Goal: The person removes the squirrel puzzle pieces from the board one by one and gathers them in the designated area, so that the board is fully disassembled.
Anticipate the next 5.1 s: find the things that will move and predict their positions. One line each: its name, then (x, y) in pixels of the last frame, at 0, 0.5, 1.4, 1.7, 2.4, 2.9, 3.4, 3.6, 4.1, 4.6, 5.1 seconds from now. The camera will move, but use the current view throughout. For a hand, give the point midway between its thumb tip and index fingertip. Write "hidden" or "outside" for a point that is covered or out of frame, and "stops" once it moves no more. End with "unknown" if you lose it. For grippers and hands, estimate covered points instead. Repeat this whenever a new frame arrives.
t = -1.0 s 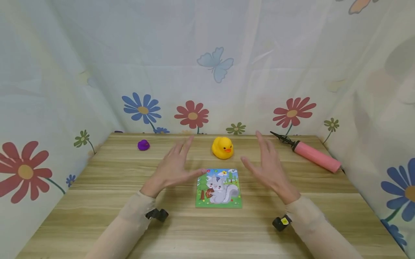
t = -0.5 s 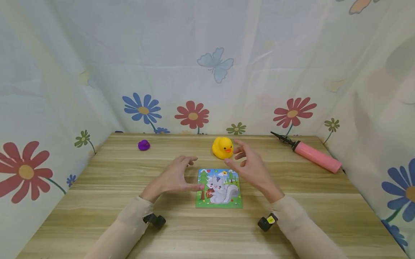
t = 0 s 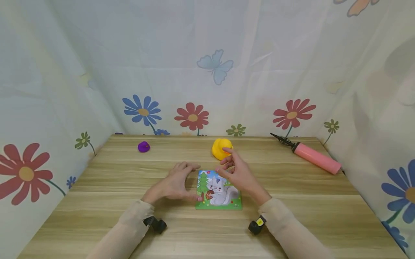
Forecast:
right hand: (215, 158) (211, 166) (206, 176) (205, 177) (204, 177) (204, 177) (204, 177) (204, 176) (207, 176) (207, 175) (208, 170)

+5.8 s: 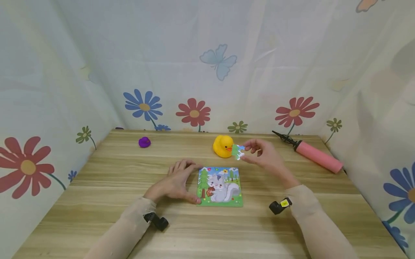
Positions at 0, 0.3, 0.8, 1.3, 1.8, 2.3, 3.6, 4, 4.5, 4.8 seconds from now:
puzzle piece with treetop and sky: (238, 152) (257, 150) (278, 144) (292, 160) (294, 174) (294, 177) stops
right hand: (237, 152) (256, 149) (276, 145) (290, 159) (291, 172) (291, 175) (290, 175) (290, 174) (289, 168) (284, 158)

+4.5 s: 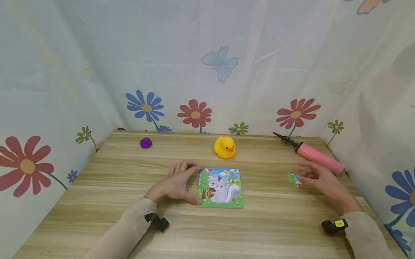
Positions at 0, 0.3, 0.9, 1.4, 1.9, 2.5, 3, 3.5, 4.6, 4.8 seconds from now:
right hand: (290, 169) (286, 159) (268, 144) (250, 140) (234, 143) (216, 158) (212, 169) (210, 178) (207, 186) (207, 187)

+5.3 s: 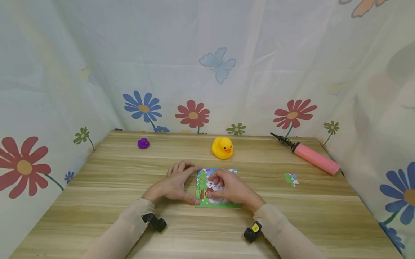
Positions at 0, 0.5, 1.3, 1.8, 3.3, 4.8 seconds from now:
puzzle piece with tree and squirrel face: (207, 185) (207, 185) (208, 185) (208, 183) (218, 172) (280, 156)
right hand: (204, 186) (204, 186) (204, 185) (205, 185) (215, 172) (276, 157)

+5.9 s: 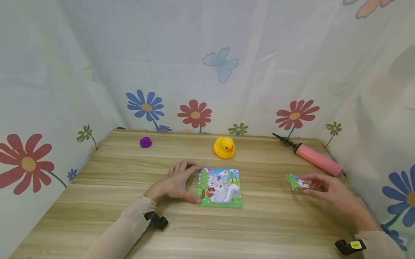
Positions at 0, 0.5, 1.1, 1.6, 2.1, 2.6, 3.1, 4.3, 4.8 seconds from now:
puzzle piece with tree and squirrel face: (299, 184) (299, 193) (299, 196) stops
right hand: (295, 182) (294, 191) (293, 193) (293, 192) (293, 192) (297, 187) (295, 175) (238, 156) (216, 166)

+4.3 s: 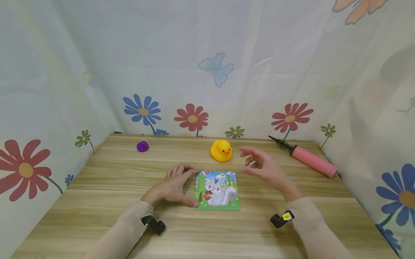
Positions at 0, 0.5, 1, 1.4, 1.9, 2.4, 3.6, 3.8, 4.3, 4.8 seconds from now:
right hand: (235, 159) (213, 168) (206, 180) (203, 186) (202, 194) (201, 197) (201, 196) (201, 195) (201, 196) (203, 191)

